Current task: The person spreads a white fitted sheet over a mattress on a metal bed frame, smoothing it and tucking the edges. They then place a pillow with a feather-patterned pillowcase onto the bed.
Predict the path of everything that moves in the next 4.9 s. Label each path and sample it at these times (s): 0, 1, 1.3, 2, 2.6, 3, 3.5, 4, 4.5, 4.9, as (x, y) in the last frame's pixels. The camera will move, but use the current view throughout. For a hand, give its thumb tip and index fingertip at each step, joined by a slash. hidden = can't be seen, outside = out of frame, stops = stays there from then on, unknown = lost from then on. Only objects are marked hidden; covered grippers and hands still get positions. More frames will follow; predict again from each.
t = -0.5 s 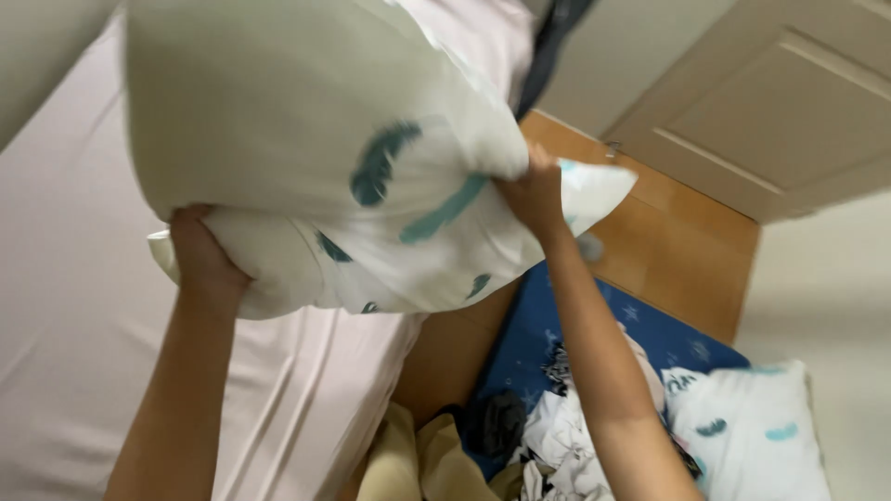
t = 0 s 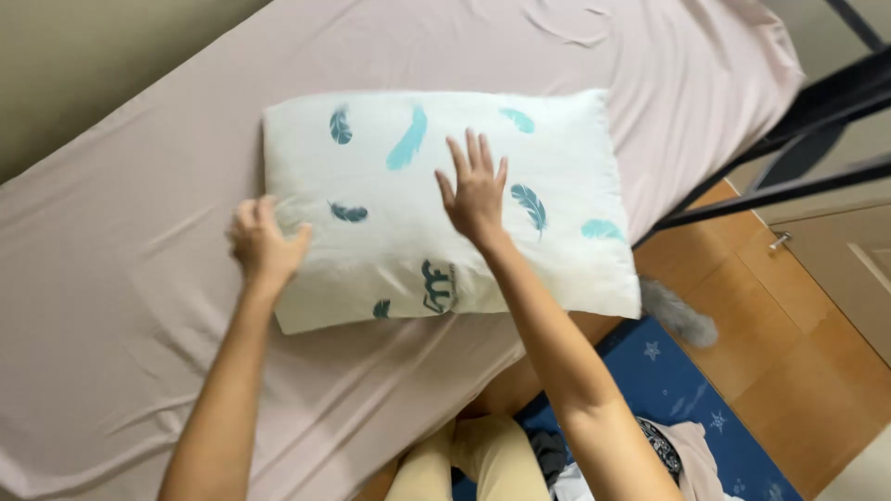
white pillow with teal feather pattern: (445, 209) (440, 200) (444, 199) (448, 183) (450, 168) (440, 217) (365, 193) (367, 186) (374, 188) (369, 196)
left hand: (308, 228)/(266, 195) (458, 173)/(399, 165) (580, 223)/(566, 172) (326, 297)/(295, 325) (315, 300)/(321, 294) (247, 288)/(229, 286) (262, 225)/(204, 214) (311, 253)/(267, 235) (332, 286)/(273, 262) (335, 291)/(266, 248)
right hand: (435, 171)/(450, 137) (571, 165)/(598, 148) (576, 173)/(600, 148) (559, 140)/(585, 87) (506, 171)/(489, 154) (513, 142)/(493, 126) (379, 108)/(372, 65) (436, 187)/(468, 151) (226, 295)/(196, 268) (460, 145)/(487, 110)

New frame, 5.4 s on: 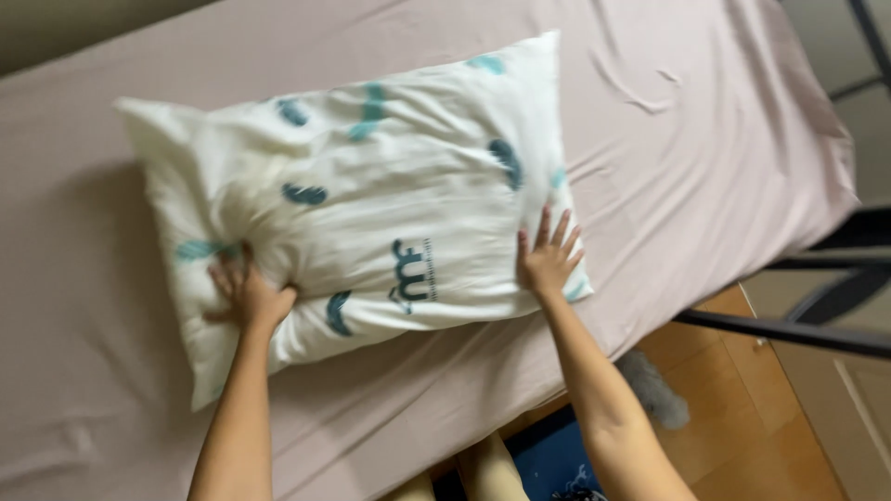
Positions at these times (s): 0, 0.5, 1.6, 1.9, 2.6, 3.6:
white pillow with teal feather pattern: (369, 209) (403, 206) hidden hidden hidden hidden
left hand: (295, 290)/(244, 239) (446, 259)/(425, 208) outside outside outside outside
right hand: (522, 232)/(550, 205) (558, 345)/(593, 335) outside outside outside outside

